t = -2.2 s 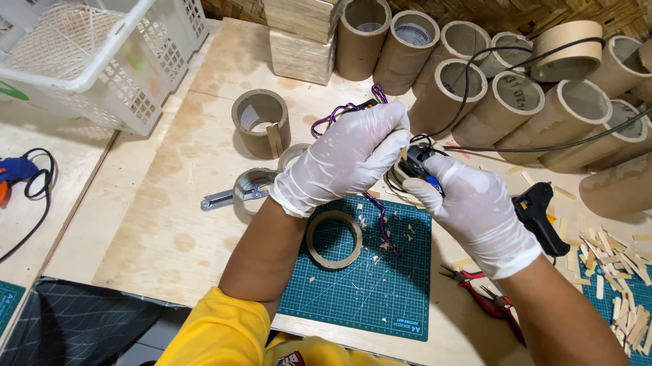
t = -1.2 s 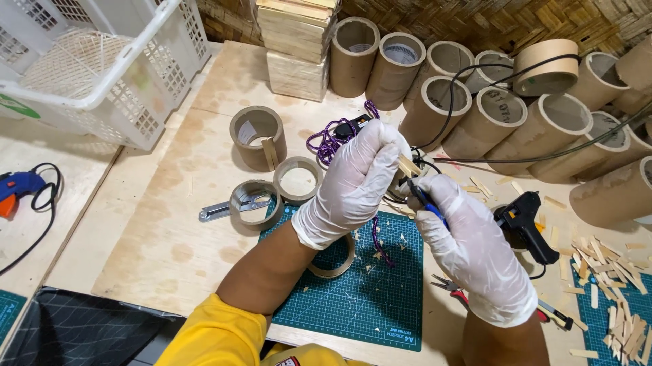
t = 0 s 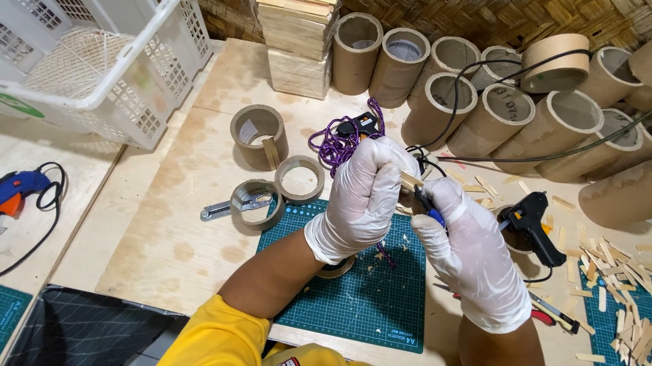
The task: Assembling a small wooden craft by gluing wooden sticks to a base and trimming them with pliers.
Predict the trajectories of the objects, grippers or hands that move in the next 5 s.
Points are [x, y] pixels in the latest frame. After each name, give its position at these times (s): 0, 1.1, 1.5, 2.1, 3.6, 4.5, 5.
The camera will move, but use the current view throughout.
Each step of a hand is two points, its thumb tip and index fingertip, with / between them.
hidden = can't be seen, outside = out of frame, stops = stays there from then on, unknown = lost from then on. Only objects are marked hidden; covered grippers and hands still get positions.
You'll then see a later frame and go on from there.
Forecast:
blue-handled cutting pliers: [428, 205] [438, 196] [436, 198] [432, 196] [476, 202] [428, 210] [426, 210]
short flat wooden stick: [410, 180] [415, 168] [419, 173] [418, 170] [430, 188] [406, 180] [401, 184]
left hand: [394, 168]/[401, 168] [411, 161]/[417, 167] [416, 157]/[422, 168] [419, 158]/[419, 168] [429, 167]/[427, 190] [403, 152]/[392, 171] [401, 153]/[391, 175]
right hand: [419, 222]/[416, 187] [423, 203]/[429, 198] [422, 210]/[428, 192] [415, 198]/[421, 198] [432, 198]/[443, 188] [427, 223]/[418, 191] [417, 223]/[413, 191]

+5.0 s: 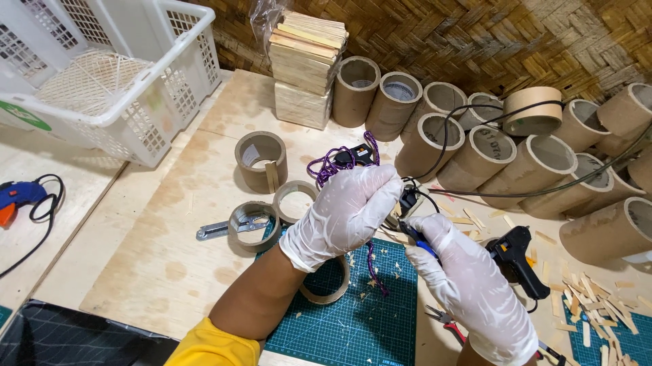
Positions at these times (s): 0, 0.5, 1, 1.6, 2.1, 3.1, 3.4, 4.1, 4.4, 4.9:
blue-handled cutting pliers: [418, 238] [417, 238] [417, 239] [415, 242] [415, 242] [464, 223] [476, 224] [496, 246] [480, 240] [448, 244]
short flat wooden stick: [396, 211] [396, 213] [397, 215] [397, 219] [398, 220] [418, 209] [436, 218] [447, 233] [438, 222] [427, 212]
left hand: [397, 184]/[387, 202] [399, 186]/[390, 206] [401, 187]/[382, 210] [402, 193]/[382, 214] [400, 195]/[380, 218] [414, 185]/[406, 205] [429, 203]/[425, 218] [431, 215]/[438, 212] [424, 206]/[424, 219] [412, 194]/[416, 205]
right hand: [410, 250]/[405, 219] [410, 247]/[406, 223] [409, 249]/[408, 224] [413, 253]/[402, 232] [414, 254]/[406, 231] [425, 223]/[428, 205] [442, 219]/[442, 215] [455, 237]/[457, 231] [456, 230]/[455, 222] [430, 248]/[420, 236]

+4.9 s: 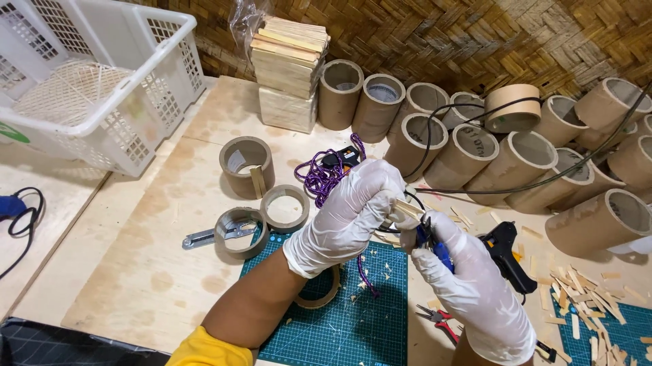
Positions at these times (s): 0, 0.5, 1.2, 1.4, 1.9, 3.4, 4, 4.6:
blue-handled cutting pliers: [432, 241] [426, 242] [432, 234] [455, 217] [487, 220] [478, 227] [513, 237] [466, 260]
short flat wooden stick: [406, 209] [413, 212] [416, 212] [409, 201] [430, 218] [415, 223] [448, 220] [397, 257]
left hand: [391, 192]/[397, 203] [396, 199]/[399, 214] [400, 196]/[403, 207] [381, 203]/[385, 207] [409, 212]/[415, 211] [412, 224]/[417, 214] [401, 209]/[434, 187] [434, 306]/[442, 186]
right hand: [415, 246]/[405, 234] [422, 256]/[398, 252] [404, 232]/[414, 255] [426, 199]/[422, 236] [436, 215]/[438, 216] [427, 222]/[434, 213] [462, 222]/[473, 211] [413, 251]/[418, 248]

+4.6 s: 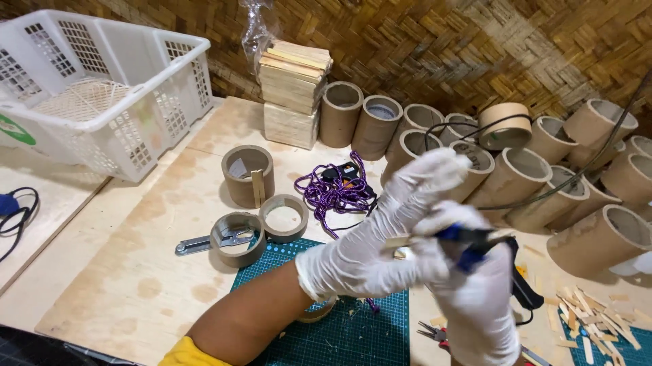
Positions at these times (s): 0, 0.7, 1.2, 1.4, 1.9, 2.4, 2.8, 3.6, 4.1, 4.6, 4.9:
blue-handled cutting pliers: [471, 242] [440, 268] [447, 265] [435, 264] [494, 256] [476, 251] [459, 247] [418, 244] stops
short flat wooden stick: [399, 243] hidden hidden hidden hidden [414, 229] [411, 219] [399, 214] stops
left hand: [440, 271]/[443, 157] [420, 253]/[449, 172] [434, 232]/[463, 185] [436, 232]/[463, 183] [405, 206]/[437, 149] [387, 228]/[434, 150] [400, 202]/[403, 202] [396, 192]/[396, 193] stops
right hand: [416, 236]/[421, 232] [411, 243]/[413, 240] [433, 236]/[428, 219] [440, 254]/[422, 224] [459, 231]/[456, 218] [433, 234]/[429, 232] [425, 239]/[419, 224] [398, 249]/[402, 221] [397, 249]/[401, 226] [395, 246]/[390, 243] [398, 247]/[387, 237]

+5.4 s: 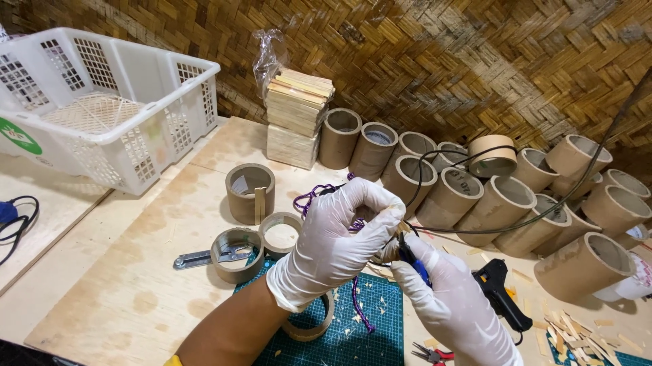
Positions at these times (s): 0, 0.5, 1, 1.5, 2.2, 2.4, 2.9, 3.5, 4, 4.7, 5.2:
blue-handled cutting pliers: [412, 259] [411, 259] [412, 257] [409, 258] [412, 270] [415, 269] [404, 313] [413, 340] [413, 340] [413, 340] hidden
short flat wooden stick: [401, 228] [400, 226] [402, 225] [399, 226] [342, 191] [378, 215] [389, 178] [403, 285] [412, 303] [407, 296] [372, 319]
cardboard ring with glued sticks: [307, 316] [307, 316] [307, 316] [307, 316] [307, 316] [307, 316] [307, 316] [307, 316] [307, 316] [307, 316] [311, 304]
left hand: [396, 210]/[394, 209] [395, 209]/[391, 208] [397, 208]/[393, 207] [392, 209]/[389, 209] [334, 173]/[334, 181] [373, 197]/[368, 204] [381, 188]/[376, 178] [394, 292]/[400, 281] [414, 310]/[410, 296] [375, 300]/[387, 296] [319, 338]/[313, 329]
right hand: [397, 262]/[389, 243] [395, 264]/[389, 250] [394, 257]/[390, 239] [387, 254]/[388, 227] [388, 264]/[386, 260] [395, 263]/[384, 242] [392, 319]/[392, 296] [430, 308]/[431, 265] [411, 306]/[420, 282] [416, 301]/[418, 277] [382, 320]/[379, 301]

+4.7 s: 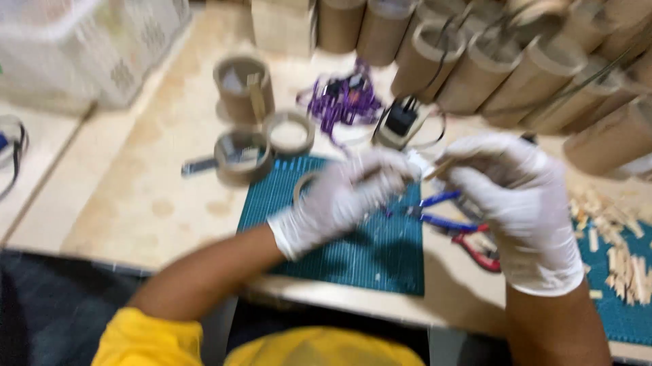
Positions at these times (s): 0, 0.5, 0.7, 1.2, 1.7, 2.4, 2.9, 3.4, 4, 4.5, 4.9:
short flat wooden stick: [436, 171] [392, 206] [397, 203] [391, 189] [377, 203] [378, 205] [375, 203] [373, 207] [374, 210] stops
cardboard ring with glued sticks: [315, 193] [329, 197] [360, 187] [369, 190] [364, 191] [368, 195] [367, 197] [366, 198] [368, 202] stops
left hand: [400, 178]/[413, 174] [340, 228]/[333, 220] [352, 203]/[359, 193] [384, 218]/[384, 206] [376, 223]/[381, 206] [375, 228]/[382, 204] [382, 220]/[388, 204] [378, 219]/[383, 200] [381, 229]/[383, 201] [375, 232]/[375, 199] [376, 236]/[374, 201]
right hand: [445, 175]/[450, 148] [403, 206]/[399, 188] [405, 205]/[404, 183] [396, 193]/[403, 178] [386, 210]/[387, 198] [394, 208]/[388, 200] [391, 204]/[382, 201] [390, 211]/[382, 202] [389, 211]/[383, 206] [395, 205]/[382, 199] [384, 207]/[375, 201]

